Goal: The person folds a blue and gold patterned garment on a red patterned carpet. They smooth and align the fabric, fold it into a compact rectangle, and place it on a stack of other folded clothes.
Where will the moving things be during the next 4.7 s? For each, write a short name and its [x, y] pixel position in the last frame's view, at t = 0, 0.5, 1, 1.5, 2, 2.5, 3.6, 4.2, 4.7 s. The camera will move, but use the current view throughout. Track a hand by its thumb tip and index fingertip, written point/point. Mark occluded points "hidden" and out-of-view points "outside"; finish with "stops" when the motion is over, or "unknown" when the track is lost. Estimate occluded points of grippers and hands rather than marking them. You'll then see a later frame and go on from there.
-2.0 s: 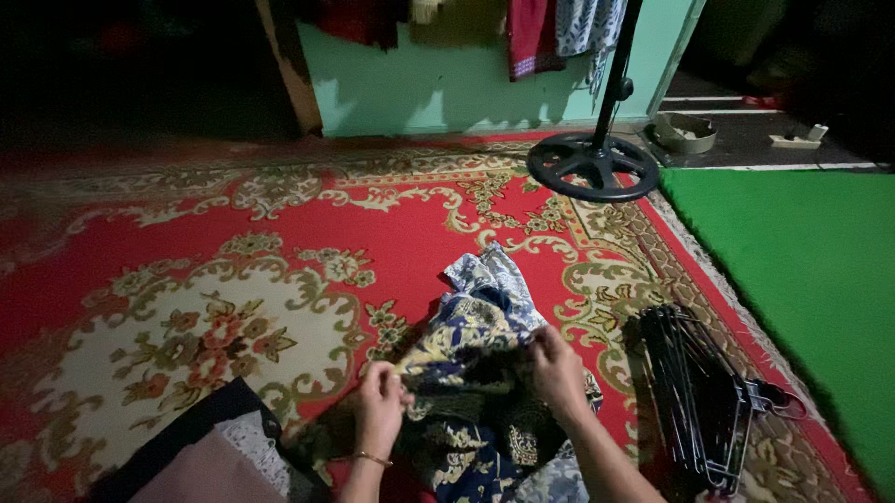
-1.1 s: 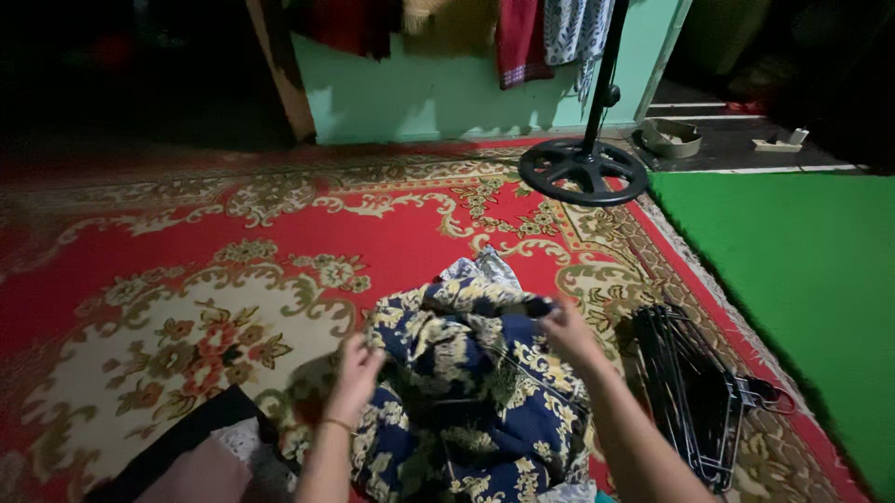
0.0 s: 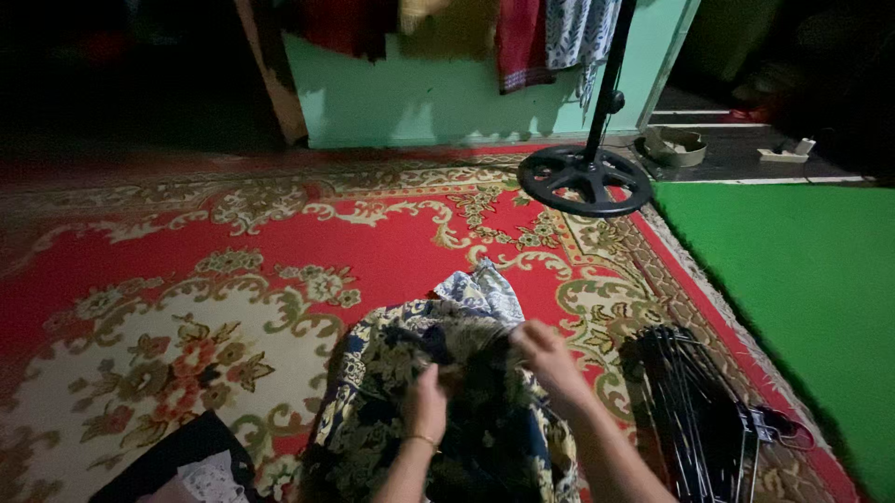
blue and gold patterned garment: [450, 398] [468, 392] [452, 409] [454, 412] [457, 416] [450, 405] [461, 386] [468, 401] [469, 405]
left hand: [437, 379]/[435, 361] [300, 330]/[304, 314] [387, 391]/[378, 375] [404, 402]/[413, 415] [288, 429]/[295, 424] [434, 432]/[422, 401] [349, 311]/[335, 297] [434, 491]/[429, 486] [429, 381]/[428, 387]
right hand: [515, 337]/[512, 346] [642, 314]/[634, 313] [551, 362]/[559, 347] [512, 391]/[515, 385] [622, 373]/[626, 376] [485, 405]/[488, 376] [552, 316]/[555, 284] [522, 420]/[539, 411] [517, 389]/[515, 380]

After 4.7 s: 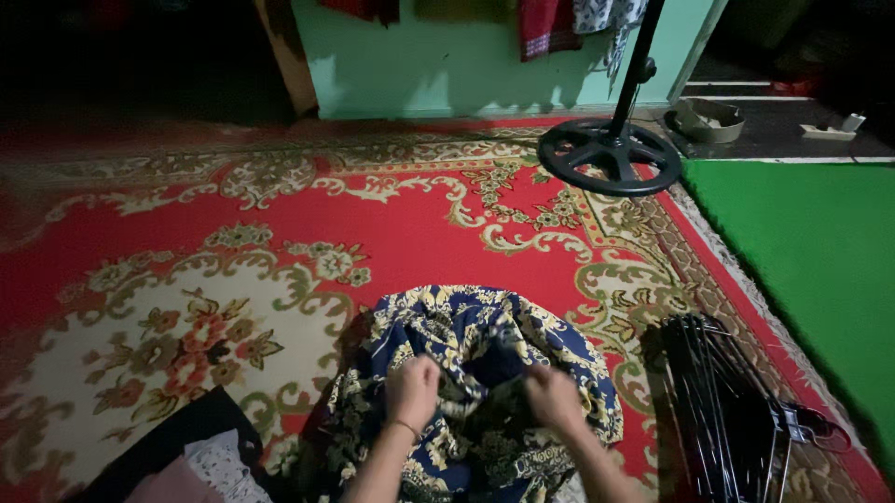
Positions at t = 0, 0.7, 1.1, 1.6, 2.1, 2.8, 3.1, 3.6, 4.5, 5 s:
blue and gold patterned garment: [475, 388] [486, 408] [479, 426] [472, 437] [473, 446] [470, 444] [464, 438] [470, 447] [449, 446] [461, 469]
left hand: [435, 363]/[434, 369] [394, 315]/[408, 303] [362, 314]/[365, 289] [447, 473]/[435, 477] [495, 462]/[497, 443] [433, 379]/[431, 367] [423, 381]/[417, 374] [424, 376]/[407, 360] [412, 357]/[365, 276] [447, 402]/[414, 347]
right hand: [526, 374]/[524, 365] [648, 303]/[639, 302] [616, 317]/[607, 317] [494, 412]/[506, 404] [458, 440]/[455, 410] [490, 389]/[486, 380] [502, 341]/[512, 316] [569, 289]/[563, 291] [523, 355]/[515, 350] [533, 333]/[508, 335]

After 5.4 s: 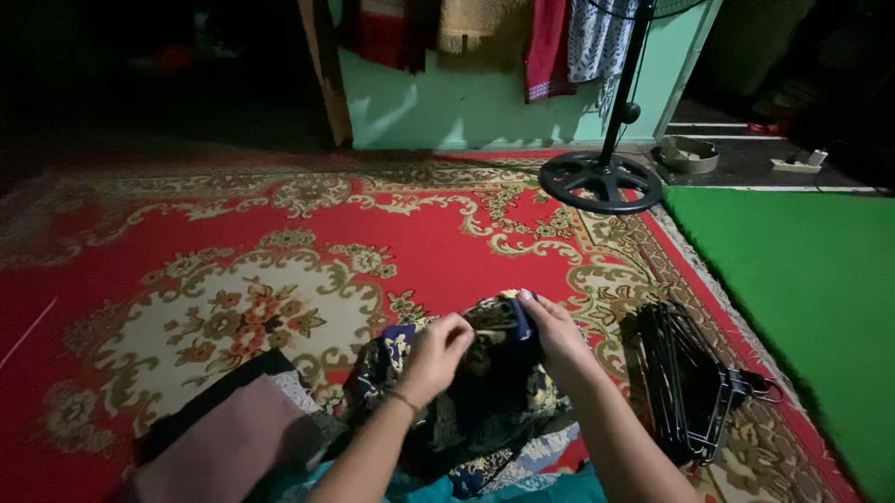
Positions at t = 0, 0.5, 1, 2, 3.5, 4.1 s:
blue and gold patterned garment: [468, 391] [476, 391] [479, 391] [474, 393] [463, 369] [468, 370]
left hand: [468, 336]/[466, 330] [444, 290]/[455, 300] [467, 339]/[455, 313] [417, 383]/[409, 373] [482, 406]/[477, 376] [443, 299]/[444, 295]
right hand: [523, 295]/[508, 301] [513, 313]/[517, 302] [506, 308]/[506, 310] [530, 409]/[538, 389] [542, 389]/[533, 371] [562, 341]/[554, 325]

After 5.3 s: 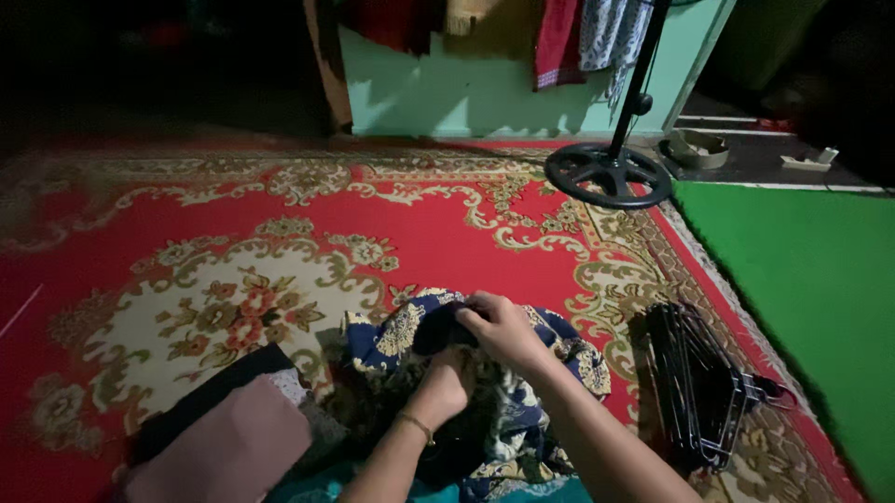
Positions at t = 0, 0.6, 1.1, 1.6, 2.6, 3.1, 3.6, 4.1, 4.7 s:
blue and gold patterned garment: [473, 388] [463, 374] [455, 381] [459, 382] [386, 352] [428, 332] [412, 274] [381, 325] [336, 177]
left hand: [472, 360]/[472, 363] [349, 321]/[347, 327] [367, 301]/[352, 277] [438, 346]/[441, 348] [202, 260]/[162, 206] [246, 169]/[250, 147] [138, 138]/[143, 100] [199, 203]/[216, 201] [16, 167]/outside
right hand: [463, 310]/[468, 313] [522, 459]/[523, 412] [540, 339]/[539, 329] [488, 383]/[488, 370] [568, 255]/[548, 264] [620, 226]/[591, 247] [633, 223]/[634, 221] [528, 195]/[518, 207] [514, 211]/[504, 195]

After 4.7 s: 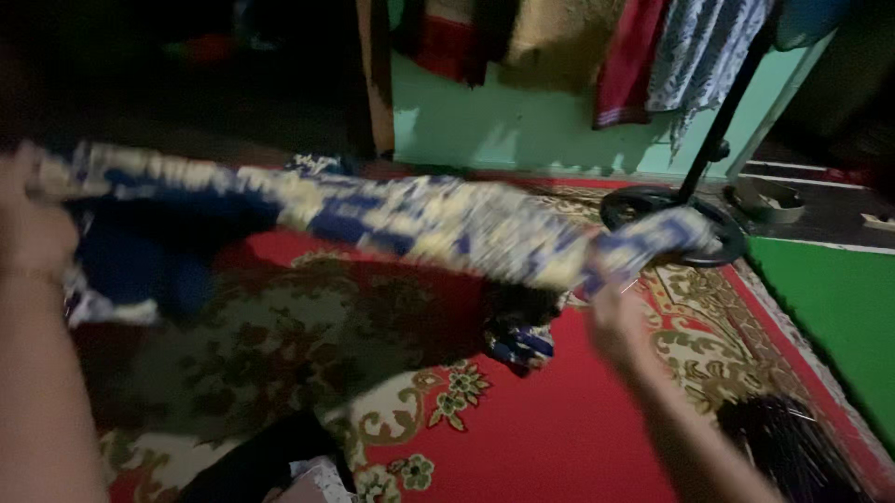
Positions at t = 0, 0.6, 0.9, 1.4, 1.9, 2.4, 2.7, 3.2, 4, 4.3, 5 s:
blue and gold patterned garment: [399, 231] [391, 338] [394, 348] [404, 343] [427, 350] [415, 367] [419, 362] [481, 318] [424, 365] stops
left hand: [54, 198]/[39, 162] [390, 368]/[385, 363] [508, 462]/[496, 417] [527, 405]/[520, 409] [484, 419]/[477, 416] [469, 431]/[467, 414] [481, 472]/[475, 424] [402, 292]/[409, 283] [427, 444]/[431, 442] [486, 473]/[488, 457] [502, 502]/[503, 463]
right hand: [601, 286]/[587, 264] [536, 450]/[537, 432] [573, 431]/[578, 419] [578, 380]/[550, 381] [703, 351]/[713, 349] [617, 399]/[619, 396] [624, 398]/[627, 397] [766, 278]/[755, 284] [691, 485]/[685, 488] [668, 487]/[668, 492] [661, 500]/outside

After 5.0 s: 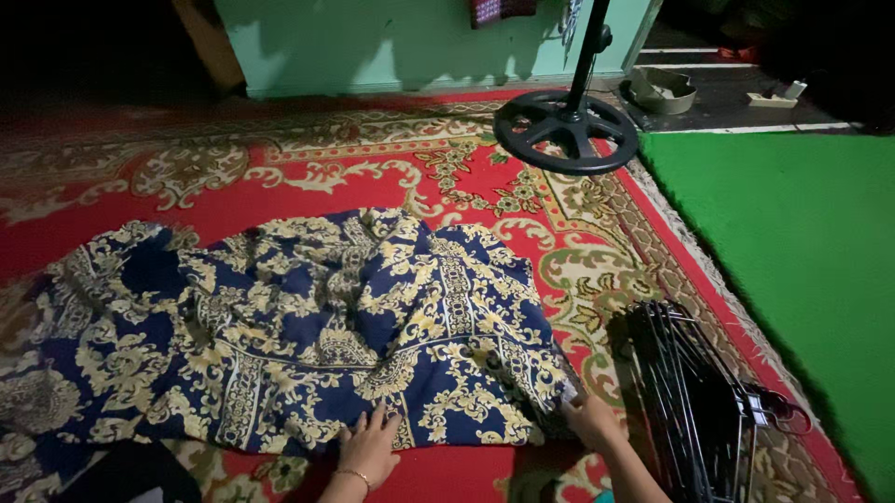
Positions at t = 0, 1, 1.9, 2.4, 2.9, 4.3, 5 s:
blue and gold patterned garment: [301, 335] [284, 344] [295, 339] [266, 365] [287, 343] [262, 374] [416, 367]
left hand: [397, 458]/[398, 416] [405, 444]/[401, 408] [442, 399]/[456, 390] [473, 427]/[476, 397] [366, 347]/[381, 340] [353, 410]/[365, 403] [302, 419]/[293, 406]
right hand: [562, 407]/[572, 408] [552, 337]/[546, 336] [630, 364]/[605, 336] [576, 421]/[554, 404] [734, 372]/[706, 351] [501, 360]/[479, 343] [693, 304]/[683, 295]

